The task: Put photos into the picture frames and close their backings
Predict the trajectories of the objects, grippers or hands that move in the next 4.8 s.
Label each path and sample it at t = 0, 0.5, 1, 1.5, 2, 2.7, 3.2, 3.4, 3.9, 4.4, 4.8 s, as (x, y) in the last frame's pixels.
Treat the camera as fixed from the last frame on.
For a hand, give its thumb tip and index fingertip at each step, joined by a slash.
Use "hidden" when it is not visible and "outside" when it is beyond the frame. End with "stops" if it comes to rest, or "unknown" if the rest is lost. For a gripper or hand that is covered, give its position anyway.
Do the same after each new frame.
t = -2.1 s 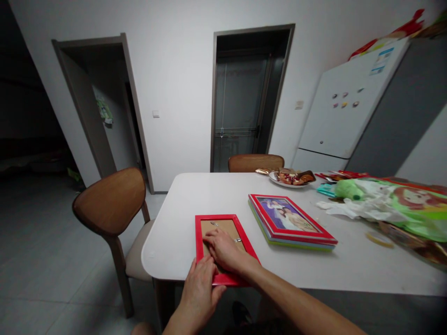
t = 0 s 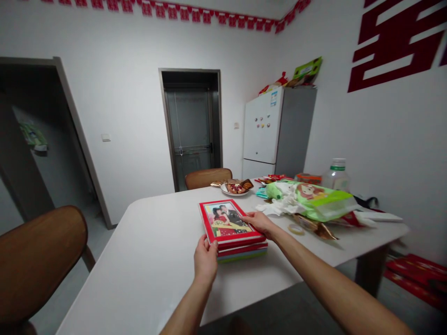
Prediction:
red picture frame: (229, 221) (226, 227) (178, 216) (167, 215) (146, 220) (168, 216) (164, 238) (172, 246) (174, 305) stops
red picture frame: (241, 248) (233, 250) (178, 233) (167, 232) (164, 229) (158, 223) stops
light blue picture frame: (242, 253) (240, 257) (183, 239) (173, 236) hidden hidden hidden (167, 240) stops
green picture frame: (242, 258) (240, 259) (183, 242) (173, 239) (168, 241) (158, 247) stops
photo of couple in red dress and dark suit: (228, 220) (226, 225) (177, 214) (167, 214) (147, 221) (168, 215) (166, 235) hidden hidden hidden hidden
left hand: (216, 239)/(211, 231) (216, 261)/(209, 240) unknown
right hand: (238, 217)/(238, 219) (243, 231)/(238, 233) (192, 220)/(187, 220) (179, 220)/(182, 204) (159, 225)/(158, 212) (161, 228)/(165, 226) (162, 260)/(162, 243) (184, 237)/(185, 225) (195, 281)/(186, 266) (199, 281)/(193, 268) (194, 281)/(189, 276)

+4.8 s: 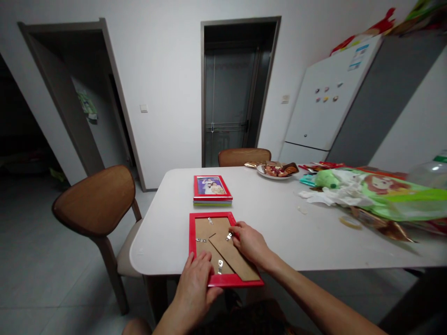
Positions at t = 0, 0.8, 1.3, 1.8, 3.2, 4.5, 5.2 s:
red picture frame: (220, 248) (217, 246) (217, 245) (218, 245) (227, 238) (225, 244) (225, 244)
brown backing board with stand: (219, 247) (216, 242) (214, 246) (214, 241) (169, 243) (161, 243) (161, 243)
photo of couple in red dress and dark suit: hidden hidden hidden hidden (225, 236) (192, 242) (212, 225)
left hand: (216, 290)/(216, 270) (213, 287)/(214, 260) (213, 287)/(215, 262) (213, 286)/(214, 269) (185, 243)/(182, 227) (181, 264)/(183, 244) (204, 236)/(201, 226)
right hand: (234, 237)/(228, 233) (201, 240)/(200, 239) (207, 225)/(208, 224) (211, 234)/(210, 226) (241, 224)/(239, 209) (215, 234)/(213, 220) (225, 220)/(218, 213)

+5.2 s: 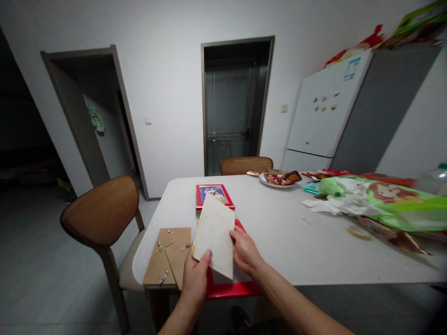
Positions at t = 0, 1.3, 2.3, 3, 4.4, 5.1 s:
red picture frame: (237, 284) (237, 284) (226, 251) (223, 250) (219, 250) (218, 251)
brown backing board with stand: (170, 256) (173, 256) (226, 250) (223, 250) (218, 249) (215, 247)
photo of couple in red dress and dark suit: (214, 236) (232, 251) hidden hidden hidden hidden
left hand: (206, 248)/(204, 237) (157, 290)/(157, 261) (221, 279)/(221, 273) (224, 290)/(219, 260) (216, 290)/(214, 262) (215, 291)/(213, 261)
right hand: (227, 231)/(220, 224) (195, 260)/(197, 248) (250, 270)/(237, 253) (236, 244)/(236, 246) (235, 294)/(217, 275) (220, 268)/(209, 255)

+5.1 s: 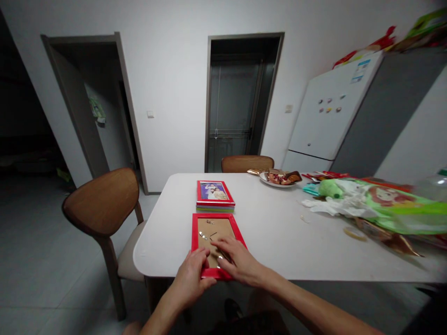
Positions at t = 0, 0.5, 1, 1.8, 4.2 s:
red picture frame: (218, 243) (219, 245) (220, 247) (225, 216) (281, 229)
red picture frame: (214, 192) (214, 192) (214, 192) (214, 192) (221, 231)
left hand: (214, 281)/(213, 252) (214, 282)/(213, 253) (212, 288)/(211, 256) (233, 238)/(225, 228) (225, 257)/(232, 236)
right hand: (220, 260)/(209, 247) (208, 241)/(202, 241) (211, 219)/(213, 222) (232, 230)/(224, 227) (240, 215)/(231, 209)

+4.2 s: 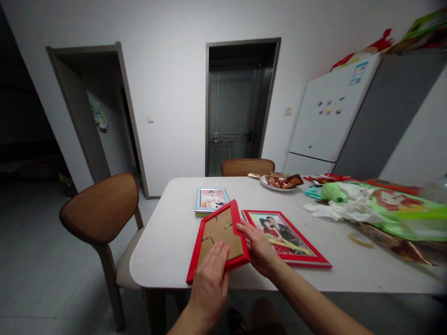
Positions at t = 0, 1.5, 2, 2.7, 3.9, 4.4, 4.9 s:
red picture frame: (218, 240) (217, 256) (215, 256) (215, 250) hidden (227, 249) (221, 252)
brown backing board with stand: (219, 237) (214, 256) (211, 256) (212, 248) (166, 253) (160, 254) (160, 254)
purple wedding photo with cream card back: hidden hidden hidden hidden hidden (216, 234) (187, 247)
left hand: (222, 267)/(230, 245) (212, 298)/(210, 279) (213, 299)/(209, 283) (210, 287)/(208, 264) (155, 257)/(151, 244) (224, 261)/(228, 235) (166, 259)/(164, 245)
right hand: (238, 223)/(229, 216) (212, 244)/(211, 243) (207, 234)/(208, 234) (218, 254)/(216, 244) unknown

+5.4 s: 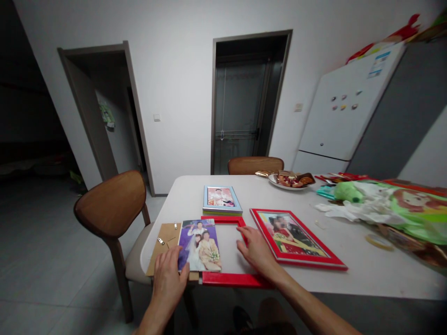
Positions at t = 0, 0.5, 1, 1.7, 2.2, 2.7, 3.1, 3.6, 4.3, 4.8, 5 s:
brown backing board with stand: (166, 244) (166, 244) (166, 244) (166, 244) (166, 244) (174, 246) (174, 248) (211, 253) (230, 246) stops
purple wedding photo with cream card back: (200, 246) (197, 237) (226, 237) (233, 243) (233, 243) (230, 246) (233, 239) (233, 239) hidden hidden hidden
left hand: (183, 262)/(184, 248) (195, 261)/(202, 236) (209, 243)/(202, 229) (216, 273)/(216, 252) (217, 275)/(218, 255) (188, 278)/(191, 250) (160, 279)/(159, 258) (209, 280)/(207, 255) (228, 288)/(225, 265) (227, 284)/(225, 266) (225, 285)/(224, 265)
right hand: (239, 240)/(236, 228) (208, 232)/(208, 212) (237, 231)/(229, 223) (241, 232)/(232, 228) (242, 231)/(235, 231) (228, 238)/(227, 232) (172, 281)/(176, 258) (239, 268)/(227, 246) (244, 261)/(238, 251) (242, 240)/(243, 244) (239, 248)/(236, 245)

